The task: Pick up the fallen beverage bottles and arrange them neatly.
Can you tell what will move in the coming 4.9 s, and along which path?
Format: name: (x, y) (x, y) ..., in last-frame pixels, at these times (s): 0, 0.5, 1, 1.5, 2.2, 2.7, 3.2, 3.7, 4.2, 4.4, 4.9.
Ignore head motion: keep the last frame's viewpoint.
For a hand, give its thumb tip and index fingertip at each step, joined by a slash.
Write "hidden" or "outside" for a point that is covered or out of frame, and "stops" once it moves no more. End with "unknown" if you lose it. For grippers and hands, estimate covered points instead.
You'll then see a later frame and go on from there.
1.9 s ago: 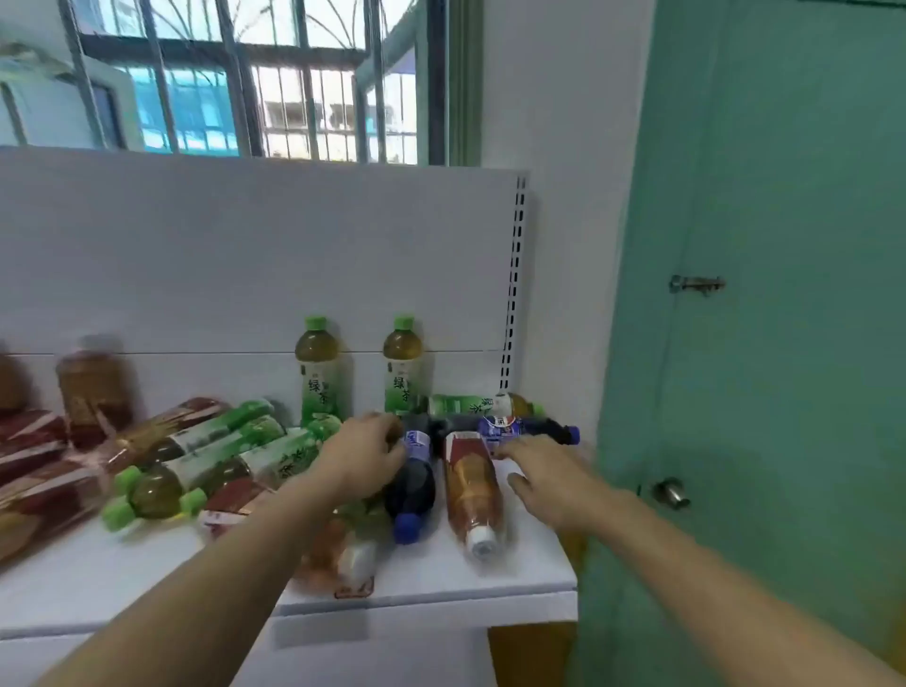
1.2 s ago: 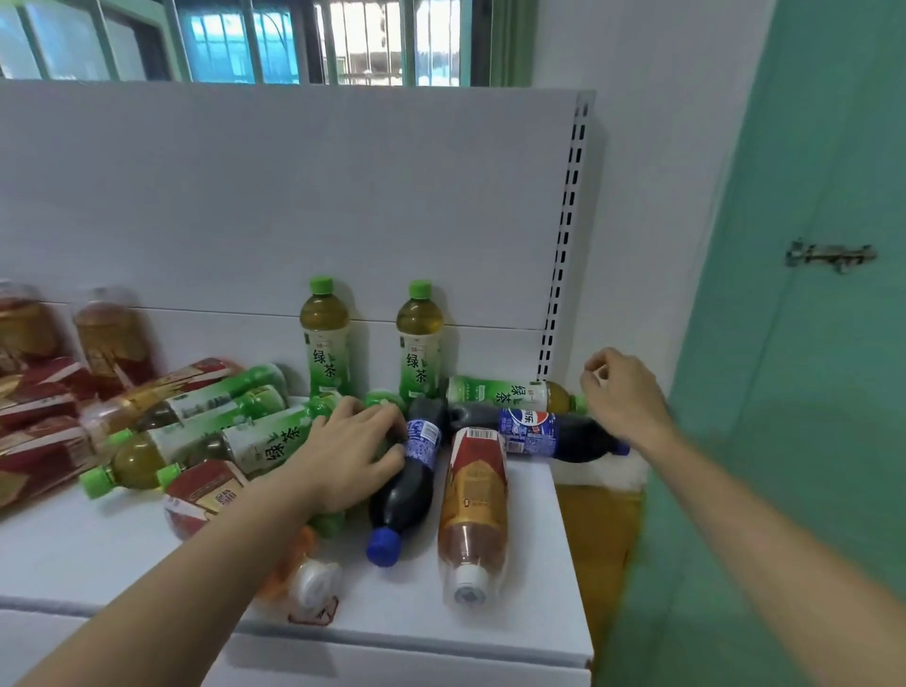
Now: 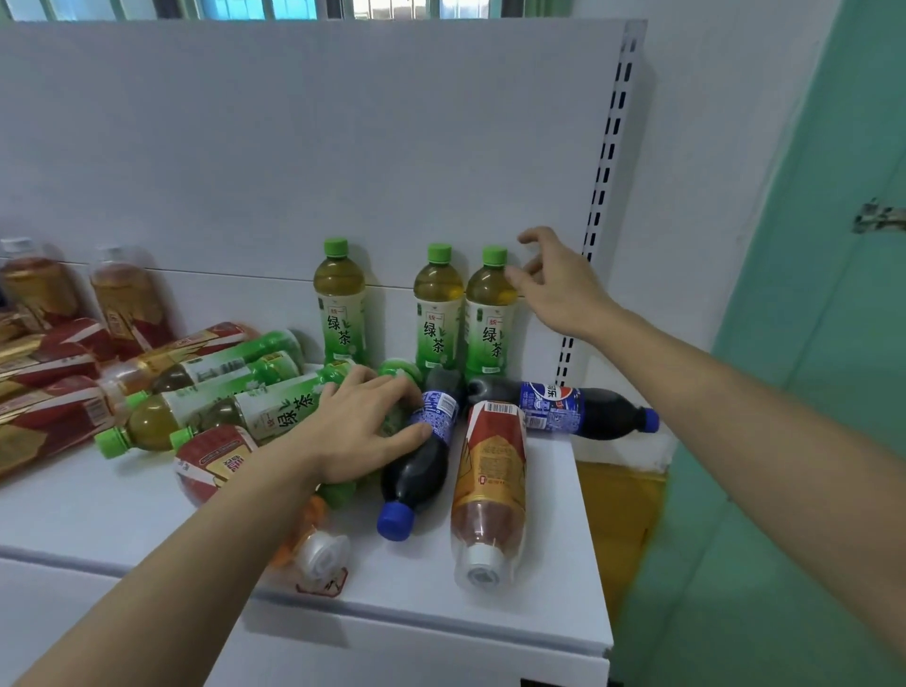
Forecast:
Pepsi bottle: (562, 409) (560, 408) (548, 355) (497, 329) (456, 348) stops
amber energy drink bottle: (490, 489) (490, 489) (490, 489) (490, 489) (489, 480) (492, 400) stops
Pepsi bottle: (420, 450) (420, 450) (420, 450) (420, 450) (420, 450) (420, 450) (420, 450) (420, 445) (407, 342) (427, 332) (440, 338)
green tea bottle: (265, 407) (265, 407) (265, 407) (265, 407) (265, 407) (265, 407) (265, 407) (287, 401) hidden hidden hidden
left hand: (429, 425)/(423, 405) (438, 434)/(441, 395) (436, 432)/(438, 393) (432, 432)/(435, 394) (434, 424)/(436, 390) (434, 423)/(435, 392) (401, 423)/(415, 397) (337, 400)/(354, 383) (337, 408)/(353, 392) stops
right hand: (505, 268)/(516, 240) (643, 408)/(637, 422) (604, 284)/(615, 292) (479, 256)/(492, 241) (535, 545)/(436, 523) (482, 376)/(483, 321) (502, 366)/(534, 295) (399, 518)/(356, 494) (372, 290)/(384, 261) (400, 262)/(410, 238) (418, 268)/(440, 237)

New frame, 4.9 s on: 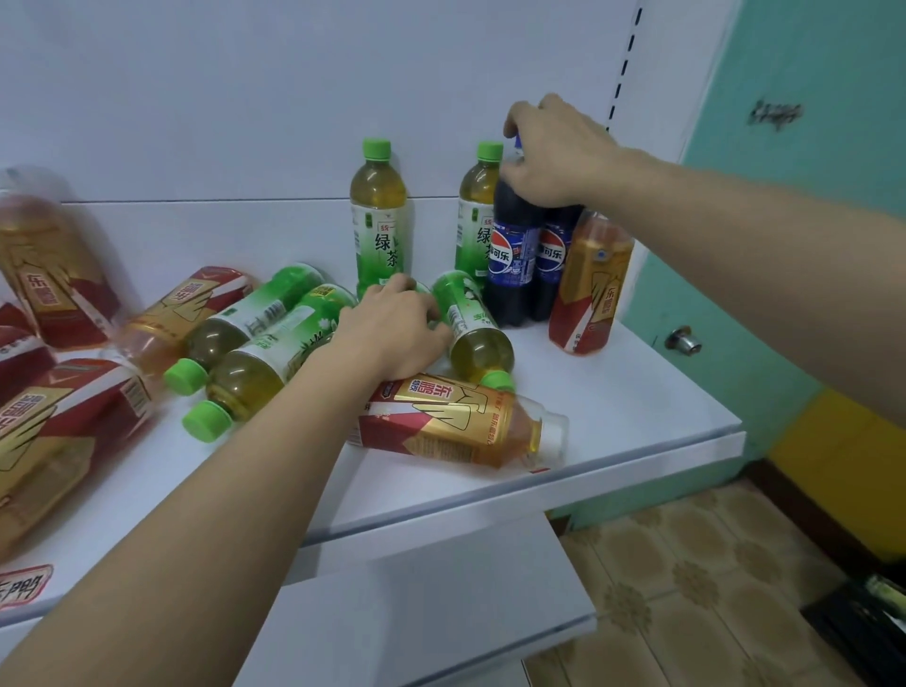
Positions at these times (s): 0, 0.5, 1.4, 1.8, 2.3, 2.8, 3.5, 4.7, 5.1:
Pepsi bottle: (514, 238) (515, 212) stops
green tea bottle: (473, 330) (472, 326) (449, 243) (454, 239) (454, 214) stops
amber energy drink bottle: (456, 422) (456, 422) (467, 412) (482, 400) (539, 377) (584, 322) (540, 299) stops
green tea bottle: hidden hidden (368, 343) (368, 343) (368, 343) (368, 343) (368, 343) (394, 272) (391, 257)
green tea bottle: (272, 358) (272, 358) (272, 358) (272, 358) (272, 358) (272, 358) (272, 358) (292, 342) (272, 363)
left hand: (450, 321)/(438, 316) (425, 304)/(427, 304) (436, 363)/(426, 381) (463, 352)/(446, 372) (475, 323)/(498, 334) (493, 386)/(503, 373) (246, 376)/(248, 350) (241, 353)/(260, 318) (185, 339)/(215, 308)
right hand: (512, 162)/(516, 129) (460, 368)/(498, 336) (442, 154)/(449, 156) (477, 189)/(460, 150) (612, 378)/(612, 348) (573, 235)/(548, 213) (412, 337)/(357, 287) (383, 215)/(412, 181) (313, 376)/(245, 326)

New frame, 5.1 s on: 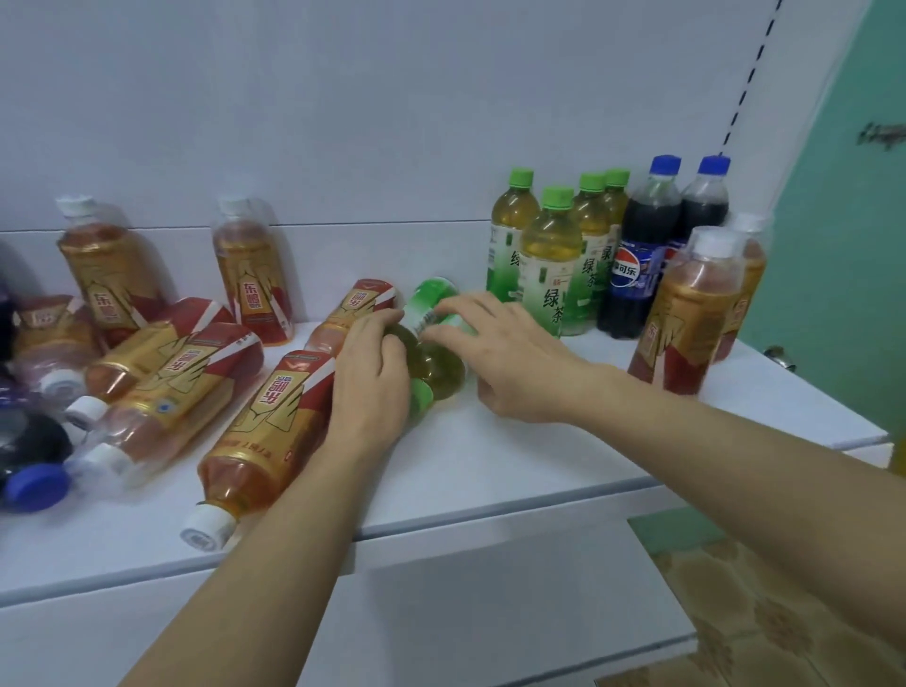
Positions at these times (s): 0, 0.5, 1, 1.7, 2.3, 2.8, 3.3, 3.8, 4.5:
green tea bottle: (439, 361) (453, 285) (460, 281) (462, 269) stops
green tea bottle: (418, 312) (418, 312) (418, 312) (398, 334) (412, 325) (402, 283) (383, 266) stops
amber energy drink bottle: (347, 319) (347, 319) (347, 319) (347, 319) (347, 319) (347, 319) (350, 310) (328, 284) (294, 273)
left hand: (391, 336)/(403, 313) (369, 321)/(402, 309) (359, 313)/(398, 309) (309, 347)/(311, 356) (309, 343)/(309, 357) (259, 338)/(279, 331) (250, 340)/(274, 344) stops
right hand: (480, 373)/(428, 327) (437, 313)/(427, 242) (449, 250)/(471, 156) (393, 347)/(351, 328) (377, 312)/(348, 287) (389, 206)/(381, 195) (348, 368)/(289, 344) (279, 246)/(313, 202) (298, 351)/(244, 304)

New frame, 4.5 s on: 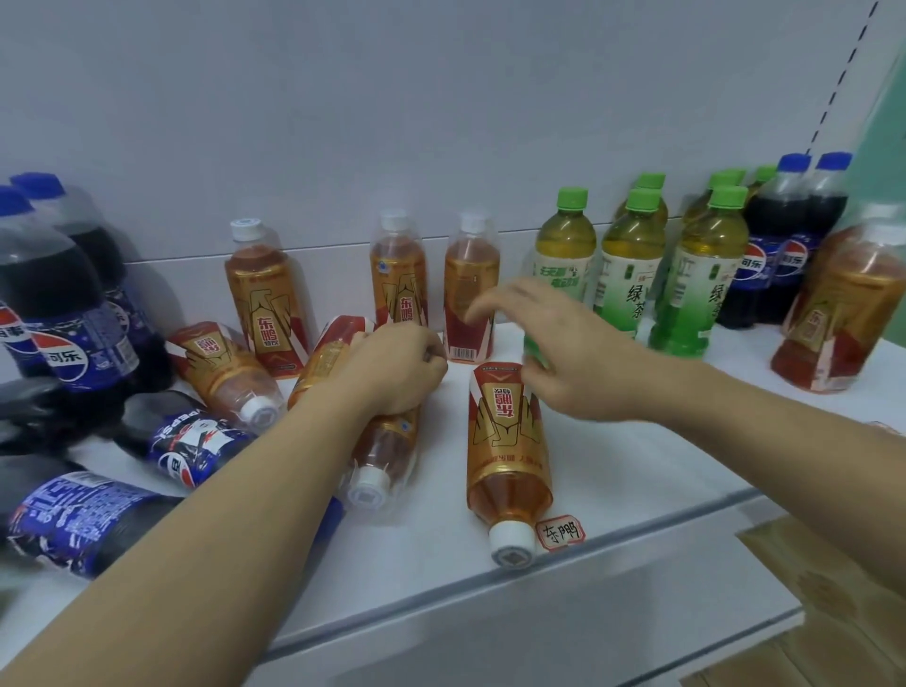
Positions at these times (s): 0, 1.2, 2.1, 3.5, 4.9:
amber energy drink bottle: (507, 453) (518, 328) (447, 322) stops
amber energy drink bottle: (386, 432) (386, 432) (371, 429) (260, 359) (260, 359)
amber energy drink bottle: (326, 361) (326, 361) (326, 361) (284, 378) (26, 360)
left hand: (435, 355)/(445, 360) (255, 411)/(273, 393) (291, 391)/(307, 373) (223, 398)/(241, 377) (225, 394)/(242, 374)
right hand: (524, 359)/(471, 316) (509, 285)/(501, 270) (382, 496)/(315, 468) (320, 430)/(272, 397) (247, 317)/(232, 306)

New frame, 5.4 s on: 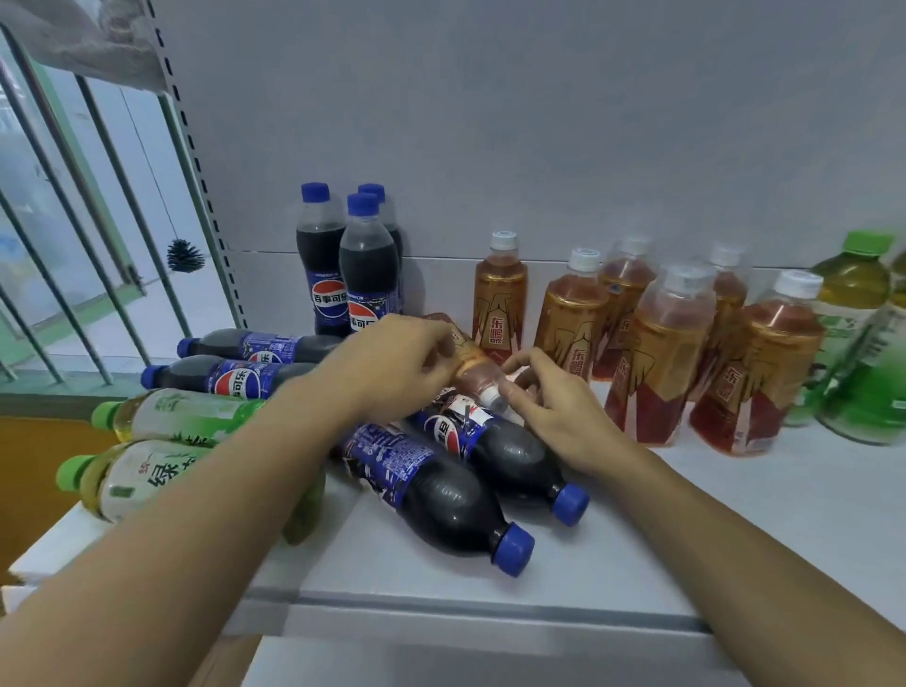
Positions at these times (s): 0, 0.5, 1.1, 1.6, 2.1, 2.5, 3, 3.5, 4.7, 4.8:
amber energy drink bottle: (470, 365) (463, 362) (442, 320) (425, 315) (425, 315) (425, 315) hidden hidden hidden hidden
Pepsi bottle: (493, 446) (493, 446) (493, 446) (493, 446) (493, 404) (448, 327) (274, 303) stops
Pepsi bottle: (425, 484) (425, 484) (425, 484) (425, 484) (425, 484) (425, 484) (425, 484) (418, 476) (363, 250) (363, 250)
left hand: (450, 360)/(450, 356) (390, 381)/(401, 366) (384, 380)/(395, 364) (384, 382)/(402, 362) (385, 385)/(402, 372) (384, 387)/(393, 393) (380, 388)/(390, 394) (379, 371)/(388, 387) (122, 380)/(141, 372) (121, 384)/(135, 375)
right hand: (498, 382)/(499, 371) (472, 389)/(498, 365) (432, 250)/(455, 251) (471, 350)/(485, 322) (536, 414)/(546, 375) (439, 236)/(454, 212) (427, 250)/(442, 189) (450, 552)/(443, 455) (303, 248)/(331, 185) (231, 283)/(258, 245)

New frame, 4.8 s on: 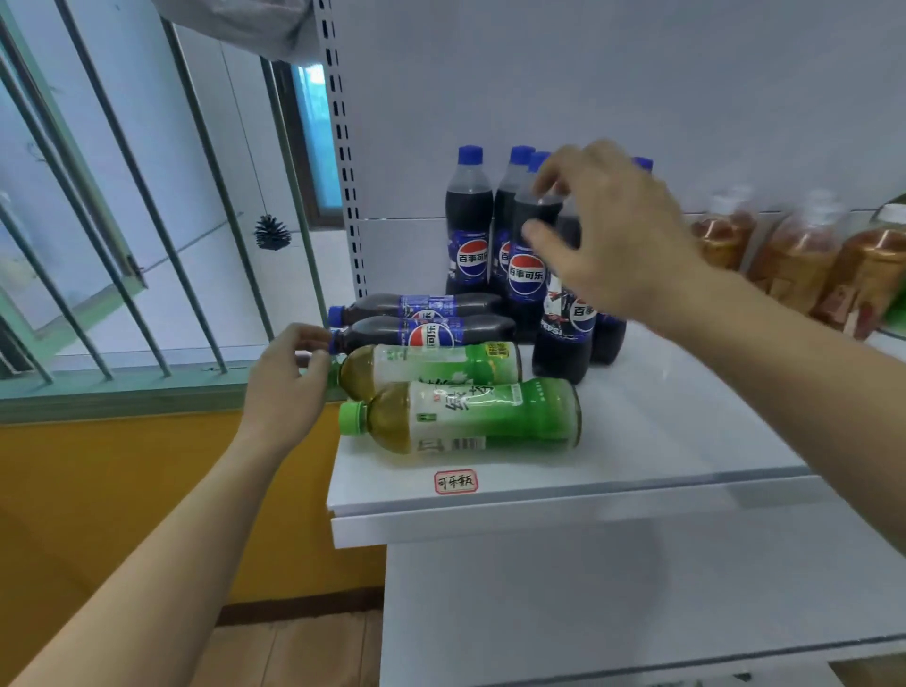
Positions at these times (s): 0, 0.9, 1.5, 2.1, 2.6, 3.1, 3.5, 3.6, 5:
large green tea bottle: (464, 416) (501, 337) (548, 342) (549, 329) stops
green tea bottle: (425, 368) (425, 368) (425, 368) (417, 374) (434, 307) (457, 318) (458, 302) stops
Pepsi bottle: (425, 333) (425, 333) (425, 333) (425, 333) (425, 333) (425, 333) (425, 333) (379, 339) (486, 284)
left hand: (322, 347)/(333, 337) (362, 396)/(373, 398) (354, 401)/(371, 413) (354, 403)/(365, 419) (355, 388)/(354, 386) (353, 379)/(361, 395) (321, 363)/(344, 403) (299, 358)/(324, 380) (380, 345)/(393, 350)
right hand: (523, 228)/(538, 194) (450, 278)/(475, 251) (529, 291)/(572, 256) (391, 405)/(349, 345) (398, 280)/(434, 180) (416, 282)/(426, 190) (335, 295)/(314, 258) (327, 336)/(314, 296) (410, 200)/(424, 173)

